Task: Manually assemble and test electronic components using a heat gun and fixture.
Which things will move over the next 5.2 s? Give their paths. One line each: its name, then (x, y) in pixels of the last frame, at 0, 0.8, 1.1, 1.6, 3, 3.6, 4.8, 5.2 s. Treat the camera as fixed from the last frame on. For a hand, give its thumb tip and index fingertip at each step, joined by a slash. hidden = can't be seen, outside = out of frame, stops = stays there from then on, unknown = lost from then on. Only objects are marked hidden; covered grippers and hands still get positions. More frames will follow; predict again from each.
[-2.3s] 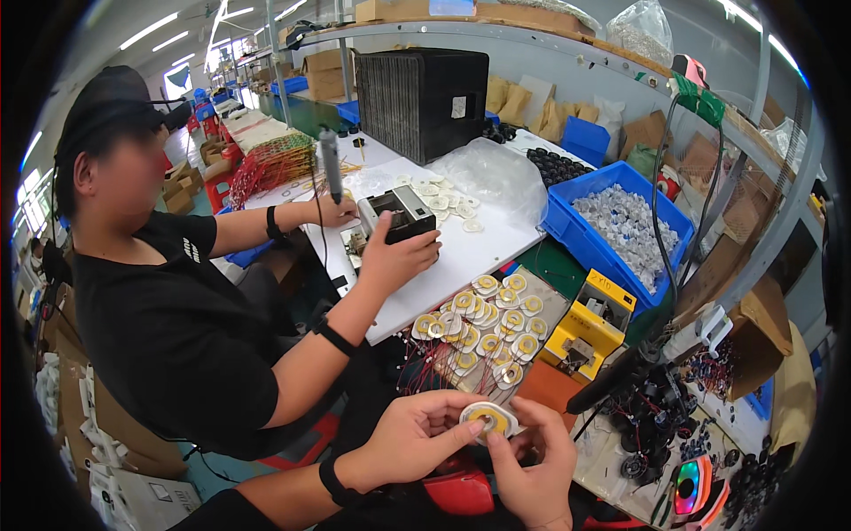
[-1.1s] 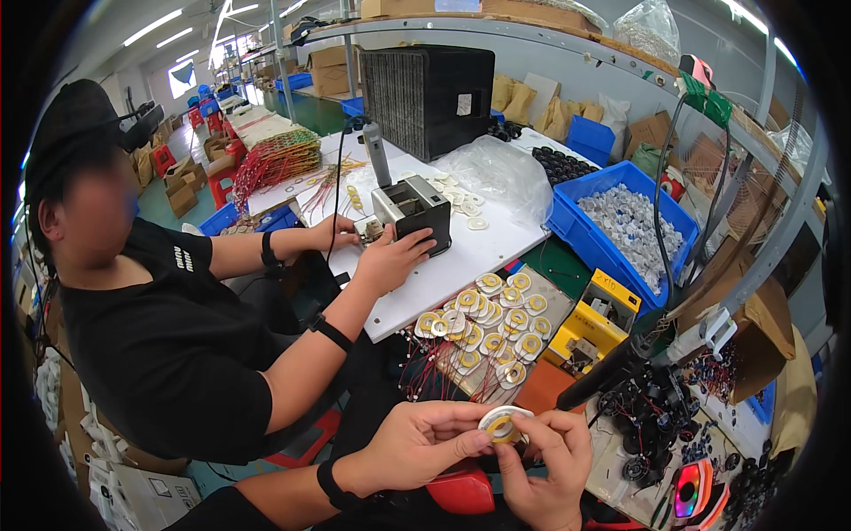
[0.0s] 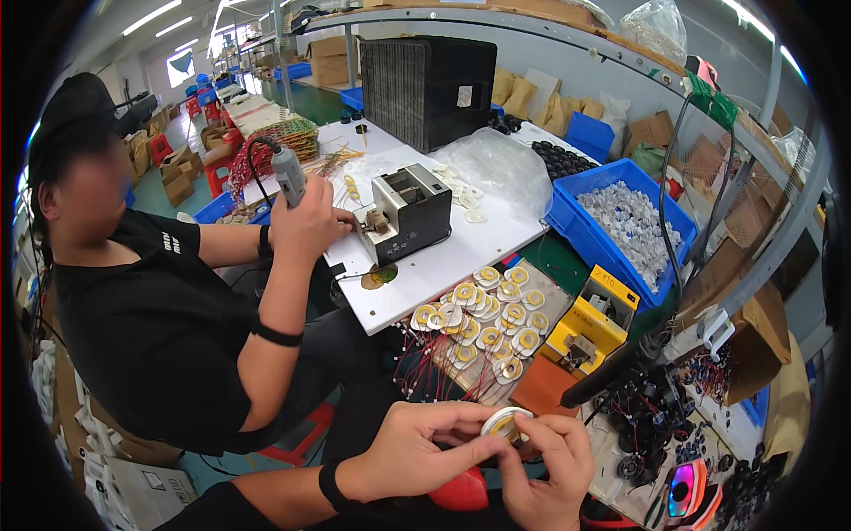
white disc with yellow ring: (505, 425) (471, 451) (471, 462) (456, 465) (416, 449) hidden (415, 449) (415, 447)
left hand: (496, 445)/(505, 409) (465, 451)/(471, 439) (460, 467)/(471, 452) (452, 465)/(455, 459) (408, 448)/(412, 448) (330, 241)/(346, 226) (412, 447)/(414, 447) (411, 447)/(414, 445)
right hand: (513, 443)/(528, 420) (478, 454)/(482, 442) (478, 464)/(482, 459) (465, 470)/(469, 468) (769, 377)/(816, 241) unknown

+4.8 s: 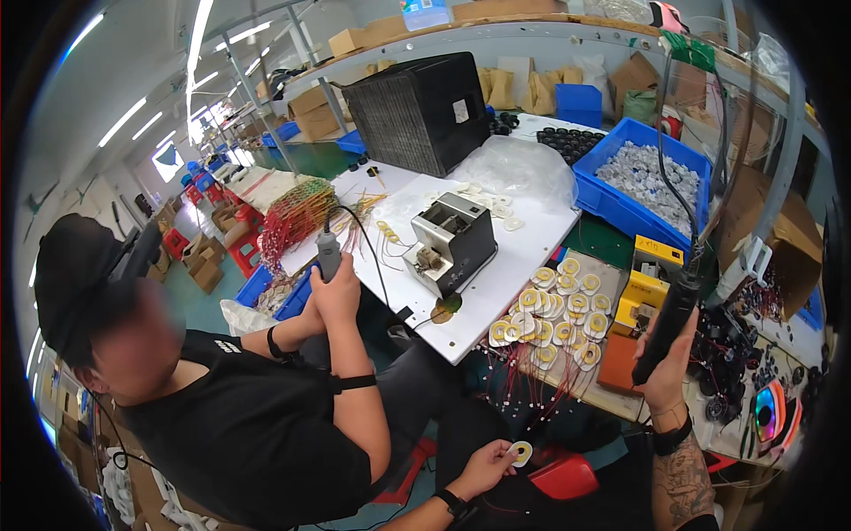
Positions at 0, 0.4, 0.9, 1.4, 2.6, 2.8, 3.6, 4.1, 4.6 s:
white disc with yellow ring: (520, 454) (520, 453) (520, 453) (519, 453) (518, 454) (516, 454) (518, 455) (525, 389) (484, 334)
black electric screwdriver: (668, 325) (680, 330) (679, 337) (682, 341) (676, 349) (676, 348) (675, 350) (676, 353) (682, 372)
left hand: (516, 453)/(518, 453) (516, 453)/(518, 451) (517, 453)/(519, 453) (517, 454)/(519, 453) (515, 454)/(516, 454) (513, 454)/(515, 453) (514, 454)/(515, 454) (518, 391)/(519, 386) (480, 336)/(478, 334)
right hand: (690, 334)/(682, 291) (701, 346)/(681, 297) (689, 355)/(675, 309) (682, 345)/(679, 316) (669, 360)/(675, 326) (668, 365)/(670, 328) (649, 373)/(660, 343) (629, 378)/(642, 362) (635, 371)/(637, 371)

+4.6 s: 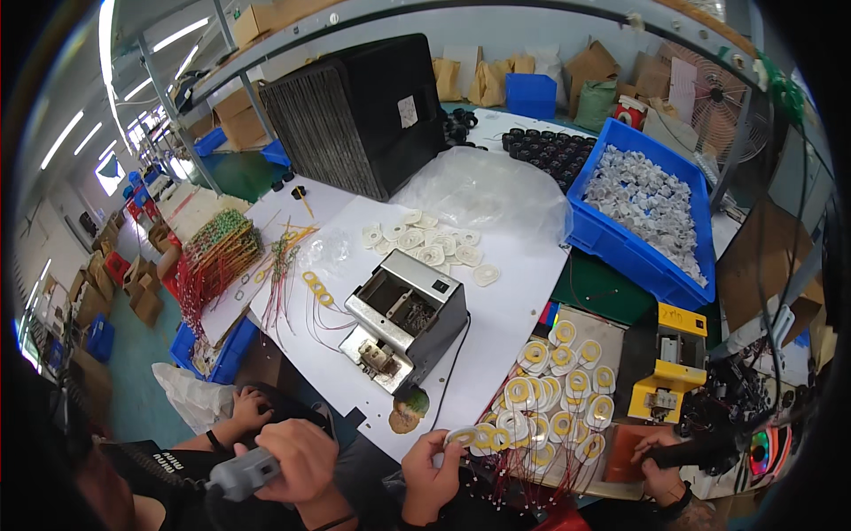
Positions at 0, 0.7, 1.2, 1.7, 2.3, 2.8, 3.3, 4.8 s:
white disc with yellow ring: (461, 437) (456, 437) (458, 434) (454, 405) (451, 516) outside outside outside
black electric screwdriver: (691, 453) (703, 459) (699, 455) (681, 418) (672, 410) (693, 420) (731, 452) (680, 436)
left hand: (457, 442)/(453, 437) (453, 440)/(447, 436) (453, 439)/(450, 435) (452, 409)/(442, 400) (445, 522)/(445, 511) outside outside outside
right hand: (644, 463)/(641, 449) (654, 462)/(644, 458) (647, 465)/(645, 450) (631, 452)/(633, 445) (631, 450)/(633, 447) (659, 473)/(663, 455) (710, 472)/(707, 458) (656, 458)/(661, 443)

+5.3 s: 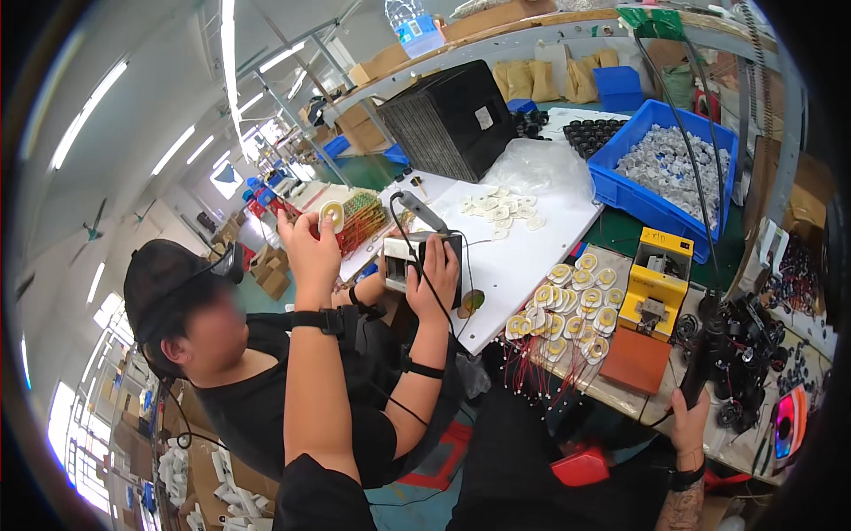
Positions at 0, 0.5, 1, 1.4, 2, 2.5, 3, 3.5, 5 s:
white disc with yellow ring: (331, 216) (307, 222) (317, 234) (303, 237) (386, 261) (606, 406) (616, 372) (593, 342) (519, 328)
black electric screwdriver: (701, 354) (706, 360) (708, 358) (709, 357) (715, 358) (664, 315) (674, 278) (685, 282) (688, 281)
left hand: (326, 218)/(318, 219) (306, 217)/(302, 224) (314, 231)/(306, 234) (303, 234)/(297, 235) (382, 265)/(381, 263) (600, 404)/(603, 400) (616, 370)/(614, 363) (580, 341)/(571, 307) (509, 326)/(498, 284)
right hand: (675, 389)/(678, 391) (678, 393)/(683, 394) (678, 394)/(684, 394) (682, 393)/(688, 391) (703, 416)/(696, 366) (657, 334)/(651, 303) (663, 290)/(662, 274) (687, 279)/(678, 265) (688, 274)/(686, 262)

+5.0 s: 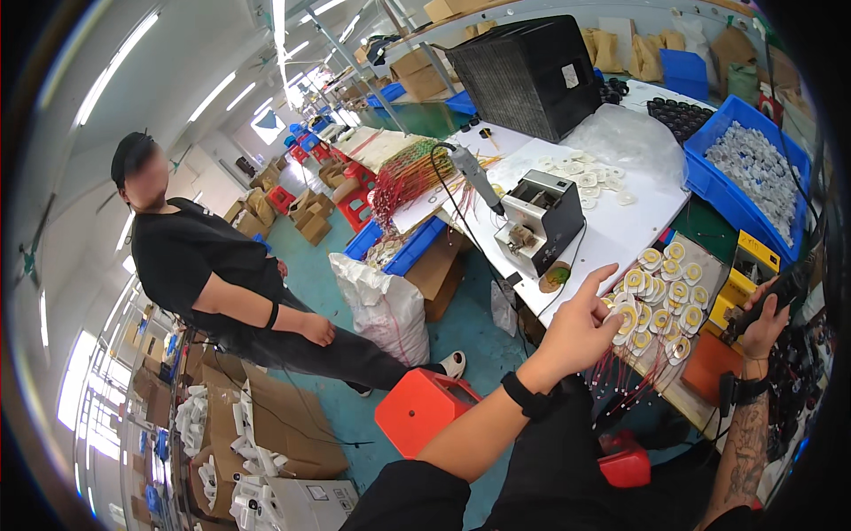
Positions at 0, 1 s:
white disc with yellow ring: (621, 320) (363, 183)
left hand: (611, 316)/(603, 265) (359, 180)/(329, 155)

